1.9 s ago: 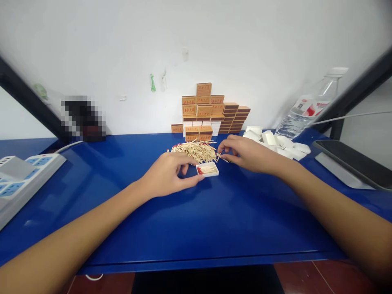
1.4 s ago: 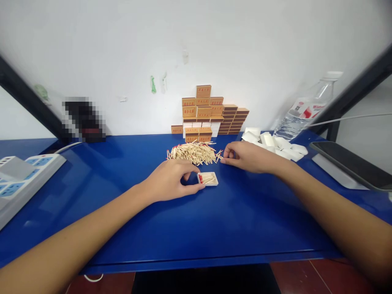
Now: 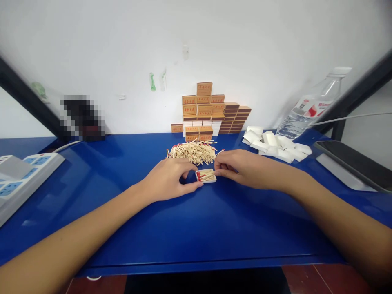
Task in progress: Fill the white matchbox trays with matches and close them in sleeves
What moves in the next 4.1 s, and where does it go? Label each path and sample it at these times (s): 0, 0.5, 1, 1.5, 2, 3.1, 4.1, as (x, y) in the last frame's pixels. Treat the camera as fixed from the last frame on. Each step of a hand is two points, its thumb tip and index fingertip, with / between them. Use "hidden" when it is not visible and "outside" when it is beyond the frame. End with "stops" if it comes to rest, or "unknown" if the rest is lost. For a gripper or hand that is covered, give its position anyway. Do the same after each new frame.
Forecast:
right hand: (216, 172)/(222, 176) (213, 172)/(216, 176) (212, 173)/(213, 178) (214, 177)/(217, 181) (212, 178)/(217, 181) (213, 172)/(222, 175) (213, 157)/(210, 157)

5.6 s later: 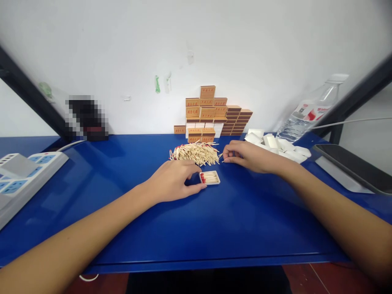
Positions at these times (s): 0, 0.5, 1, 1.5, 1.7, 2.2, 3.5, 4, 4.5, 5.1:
small bunch of red-tipped matches: (222, 155) (222, 154) (224, 157) (220, 146) (217, 147) (211, 165) hidden hidden hidden hidden
right hand: (224, 159)/(228, 161) (222, 155)/(222, 155) (224, 155)/(227, 158) (224, 147)/(220, 148) (222, 148)/(215, 148) (210, 159)/(212, 160) unknown

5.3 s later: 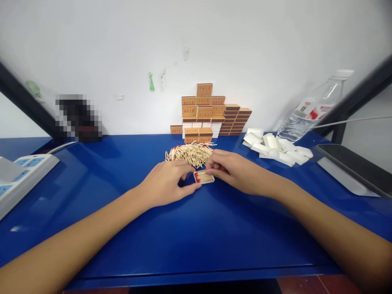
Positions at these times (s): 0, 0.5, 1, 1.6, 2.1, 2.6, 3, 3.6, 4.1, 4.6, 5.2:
white matchbox tray: (204, 177) (205, 178) (205, 178) (206, 181) (206, 178) (203, 175) (203, 177) (209, 184) (205, 177) stops
red-tipped wooden match: hidden hidden hidden (210, 155) (221, 154) (210, 162) (202, 173) (203, 175) hidden hidden hidden
left hand: (198, 185)/(194, 179) (199, 186)/(195, 179) (199, 186)/(196, 178) (201, 189)/(199, 179) (200, 186)/(197, 179) (197, 183)/(193, 177) (199, 184)/(193, 179) (203, 192)/(201, 182) (199, 186)/(195, 178) stops
right hand: (207, 171)/(212, 176) (209, 170)/(211, 173) (207, 170)/(211, 172) (209, 156)/(218, 160) (218, 158)/(225, 162) (211, 163)/(216, 167) (206, 177)/(207, 177) (202, 174)/(205, 179) (204, 164)/(201, 161) (203, 170)/(205, 172) (204, 174)/(207, 176)

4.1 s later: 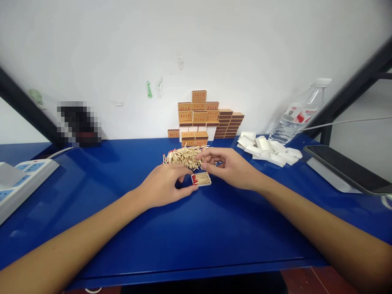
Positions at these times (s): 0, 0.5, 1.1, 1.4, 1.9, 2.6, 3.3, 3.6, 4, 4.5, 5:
right hand: (200, 166)/(197, 163) (199, 172)/(202, 174) (200, 176)/(203, 177) (200, 182)/(202, 184) (201, 180)/(202, 182) (202, 185)/(201, 186) (219, 151)/(221, 154) (222, 160)/(221, 159) (217, 162)/(218, 164) (214, 158)/(216, 161) (212, 156)/(207, 153)

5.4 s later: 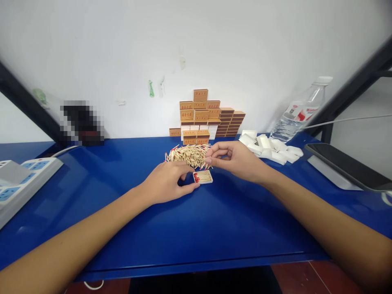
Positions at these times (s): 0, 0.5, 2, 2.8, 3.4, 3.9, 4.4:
small bunch of red-tipped matches: (208, 160) (202, 171) (200, 175) hidden hidden hidden hidden
right hand: (204, 163)/(206, 160) (201, 170)/(204, 169) (205, 179)/(205, 179) (206, 177)/(209, 177) (202, 174)/(207, 175) (202, 174)/(205, 175) (203, 171)/(207, 172)

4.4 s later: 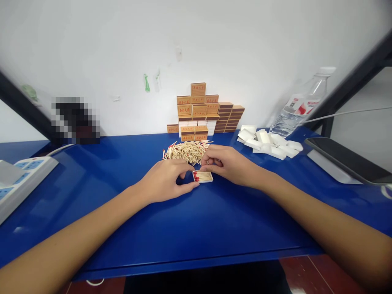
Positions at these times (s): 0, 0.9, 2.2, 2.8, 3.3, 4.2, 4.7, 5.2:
red-tipped wooden match: hidden hidden (214, 153) (209, 156) (211, 161) (202, 172) hidden hidden
right hand: (201, 168)/(205, 169) (202, 172)/(204, 172) (216, 154)/(219, 157) (209, 158)/(211, 162) (212, 161)/(213, 163) (205, 169)/(204, 173) (209, 165)/(201, 169) (209, 174)/(200, 179)

